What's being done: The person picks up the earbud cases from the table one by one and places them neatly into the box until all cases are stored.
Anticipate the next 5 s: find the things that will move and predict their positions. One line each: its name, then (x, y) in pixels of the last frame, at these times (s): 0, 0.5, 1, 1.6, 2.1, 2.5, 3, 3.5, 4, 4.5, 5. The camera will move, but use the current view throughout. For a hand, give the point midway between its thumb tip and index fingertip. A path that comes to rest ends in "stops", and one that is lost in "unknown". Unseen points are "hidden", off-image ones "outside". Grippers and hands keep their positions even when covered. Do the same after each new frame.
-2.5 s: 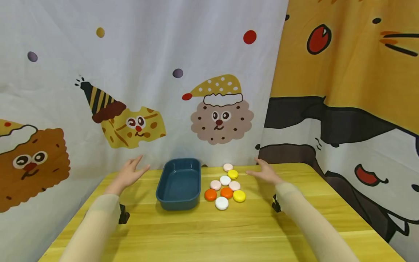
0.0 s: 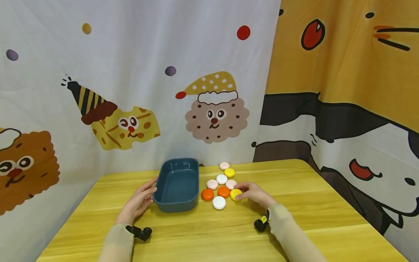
yellow earbud case: (236, 195) (235, 195) (236, 193) (237, 190) (237, 187) (235, 180) (231, 173) (227, 169) (224, 165) (219, 164) (216, 158)
right hand: (236, 193) (236, 195) (236, 194) (236, 191) (237, 187) (235, 181) (233, 175) (227, 171) (224, 166) (219, 165) (216, 159)

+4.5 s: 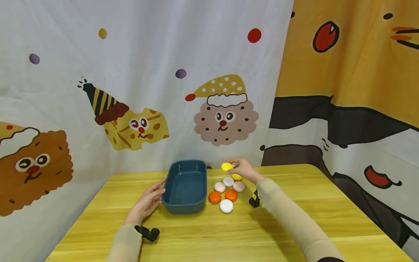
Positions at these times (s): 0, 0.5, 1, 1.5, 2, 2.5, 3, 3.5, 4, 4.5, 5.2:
yellow earbud case: (227, 167) (224, 160) (216, 160) (212, 159) (206, 161) (201, 160) (195, 161) (190, 159) (186, 160) (182, 162) (180, 168)
right hand: (227, 167) (224, 161) (217, 161) (212, 160) (205, 162) (200, 162) (195, 161) (190, 161) (185, 161) (182, 163) (180, 169)

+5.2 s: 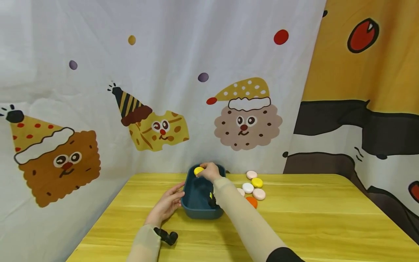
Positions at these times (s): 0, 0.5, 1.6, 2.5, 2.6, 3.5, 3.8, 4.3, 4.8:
right hand: (199, 172) (199, 175) (201, 172) (239, 160) (244, 163) (258, 182) (256, 183) (257, 183) (258, 178)

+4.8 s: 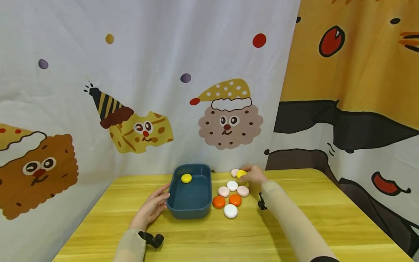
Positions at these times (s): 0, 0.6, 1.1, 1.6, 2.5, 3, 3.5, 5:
yellow earbud case: (242, 174) (239, 168) (236, 165) (233, 165) (220, 164) (214, 165) (210, 164) (189, 168)
right hand: (242, 176) (239, 169) (237, 166) (233, 167) (220, 165) (214, 166) (210, 165) (189, 169)

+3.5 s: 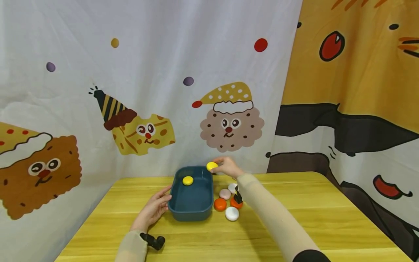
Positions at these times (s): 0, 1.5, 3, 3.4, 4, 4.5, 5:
yellow earbud case: (212, 166) (191, 170) (184, 174) (184, 179) (183, 181) (182, 188) (183, 188)
right hand: (211, 167) (191, 171) (184, 175) (184, 179) (183, 183) (184, 180) (190, 167)

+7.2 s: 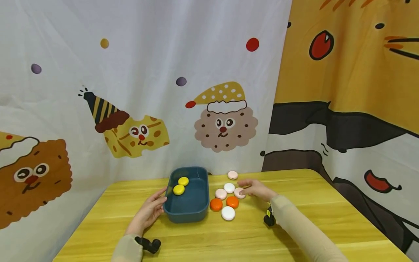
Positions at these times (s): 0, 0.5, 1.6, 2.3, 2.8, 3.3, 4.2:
pink earbud case: (240, 193) (240, 193) (239, 193) (239, 186) (237, 182) (235, 176) (230, 168)
right hand: (240, 190) (239, 192) (238, 194) (239, 187) (237, 182) (234, 177) (229, 169)

